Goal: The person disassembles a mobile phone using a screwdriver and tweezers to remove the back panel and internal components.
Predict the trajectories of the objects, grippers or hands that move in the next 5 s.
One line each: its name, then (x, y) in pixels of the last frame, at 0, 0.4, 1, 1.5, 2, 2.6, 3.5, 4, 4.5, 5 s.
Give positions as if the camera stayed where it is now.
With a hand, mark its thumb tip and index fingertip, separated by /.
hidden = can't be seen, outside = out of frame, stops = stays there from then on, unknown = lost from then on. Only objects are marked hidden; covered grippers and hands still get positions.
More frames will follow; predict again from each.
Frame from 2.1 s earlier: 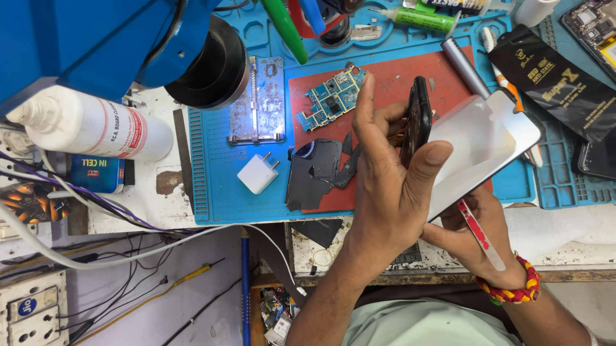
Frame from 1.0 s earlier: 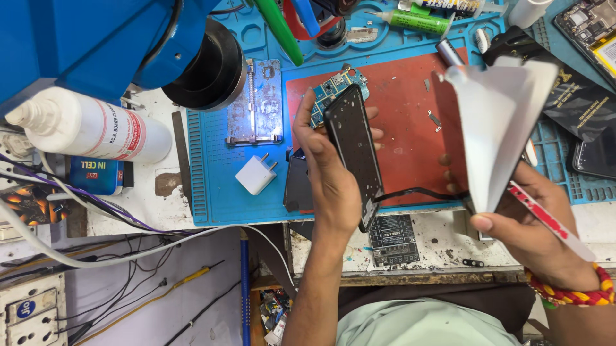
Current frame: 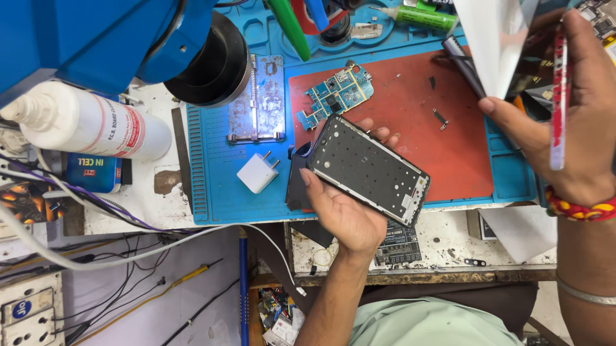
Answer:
black phone frame: (369, 170) (392, 161) (404, 172) (421, 169) (425, 165) stops
phone display panel with white backing sheets: (501, 40) (553, 45) (564, 57) (541, 69) stops
red and silver tweezers: (559, 96) (550, 133) (537, 183) (527, 221) (422, 215) (418, 209) (419, 218) (417, 218) (416, 219) (414, 214)
left hand: (301, 171)/(333, 120) (332, 181)/(334, 123) (405, 212)/(344, 131) (411, 206)/(357, 151) (397, 215)/(346, 151) (394, 211)/(346, 149) stops
right hand: (485, 105)/(551, 39) (551, 107)/(543, 91) (556, 112)/(561, 114) (483, 178)/(481, 156) (391, 190)/(393, 176) (386, 187)/(386, 176) (389, 194)/(389, 187) (388, 196)/(388, 189) (385, 196)/(386, 188) (386, 189)/(384, 179)

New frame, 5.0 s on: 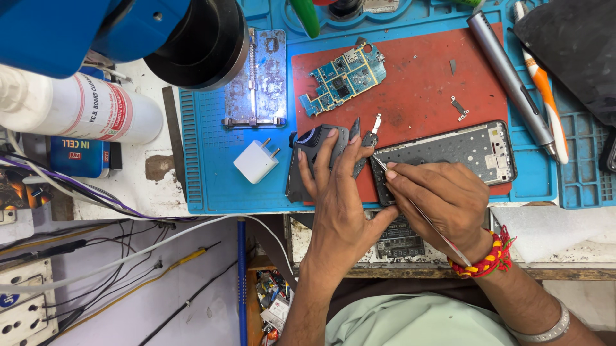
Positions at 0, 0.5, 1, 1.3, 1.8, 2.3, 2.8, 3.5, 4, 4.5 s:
red and silver tweezers: (424, 213) (428, 218) (425, 213) (421, 211) (425, 212) (429, 210) (426, 207) (430, 211) (445, 214) (466, 210)
right hand: (392, 184)/(392, 174) (393, 190)/(391, 181) (398, 181)/(396, 171) (397, 182)/(395, 173) (402, 179)/(402, 169) (400, 179)/(401, 169) (398, 177)/(399, 167) (401, 182)/(403, 168) (415, 176)/(418, 167) (428, 174)/(434, 164)

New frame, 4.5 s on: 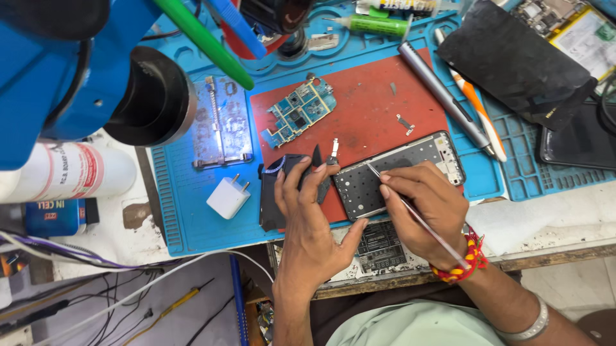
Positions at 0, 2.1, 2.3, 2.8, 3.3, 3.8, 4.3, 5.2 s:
red and silver tweezers: (419, 217) (379, 73) stops
blue electric rotary tool: hidden hidden hidden (480, 245) (416, 279) (413, 273) stops
left hand: (365, 221)/(323, 167) (382, 232)/(327, 168) (379, 234)/(326, 169) (376, 231)/(323, 170) stops

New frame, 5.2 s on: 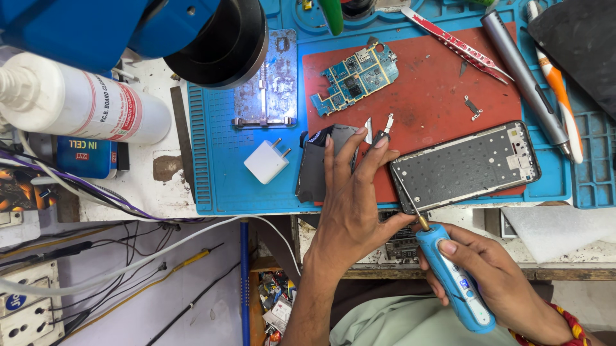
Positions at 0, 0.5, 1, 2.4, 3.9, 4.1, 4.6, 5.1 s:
blue electric rotary tool: (448, 265) (455, 260) (498, 178) (492, 169) (506, 159) (494, 160) (552, 142) (538, 139)
right hand: (446, 244)/(421, 230) (450, 244)/(431, 234) (497, 200)/(484, 151) (494, 188)/(476, 144) (510, 177)/(488, 134) (503, 178)/(477, 136) (546, 165)/(521, 121) (537, 162)/(515, 119)

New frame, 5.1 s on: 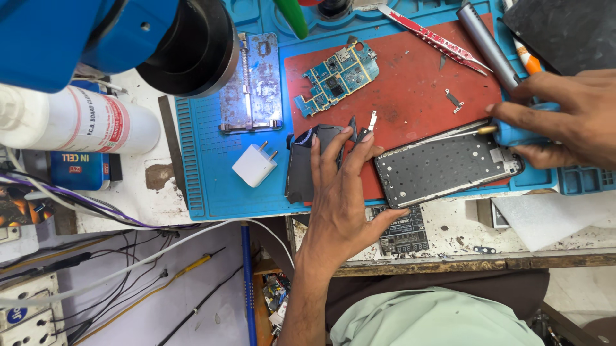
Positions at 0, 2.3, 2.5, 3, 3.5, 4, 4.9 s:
red and silver tweezers: (435, 40) (435, 40) (435, 40) (435, 40) (468, 22) (441, 203) (473, 172)

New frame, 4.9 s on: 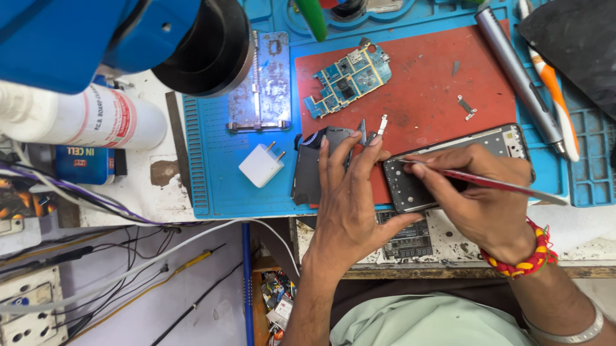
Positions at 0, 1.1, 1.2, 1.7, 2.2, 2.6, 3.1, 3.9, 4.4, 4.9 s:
red and silver tweezers: (484, 181) (457, 221) (455, 220) (450, 220) (470, 216) (446, 222) (449, 220) (531, 189) (528, 152) (472, 213)
left hand: (419, 220)/(376, 139) (418, 221)/(377, 142) (417, 220)/(378, 141) (419, 220)/(379, 144) (423, 219)/(379, 144) (414, 215)/(381, 144) (418, 215)/(383, 142) (420, 215)/(385, 148) stops
right hand: (417, 167)/(434, 164) (416, 189)/(428, 189) (415, 187)/(427, 189) (412, 188)/(422, 188) (441, 178)/(447, 185) (414, 185)/(424, 190) (429, 177)/(436, 179) (454, 157)/(471, 161) (447, 148)/(460, 148) (427, 173)/(442, 175)

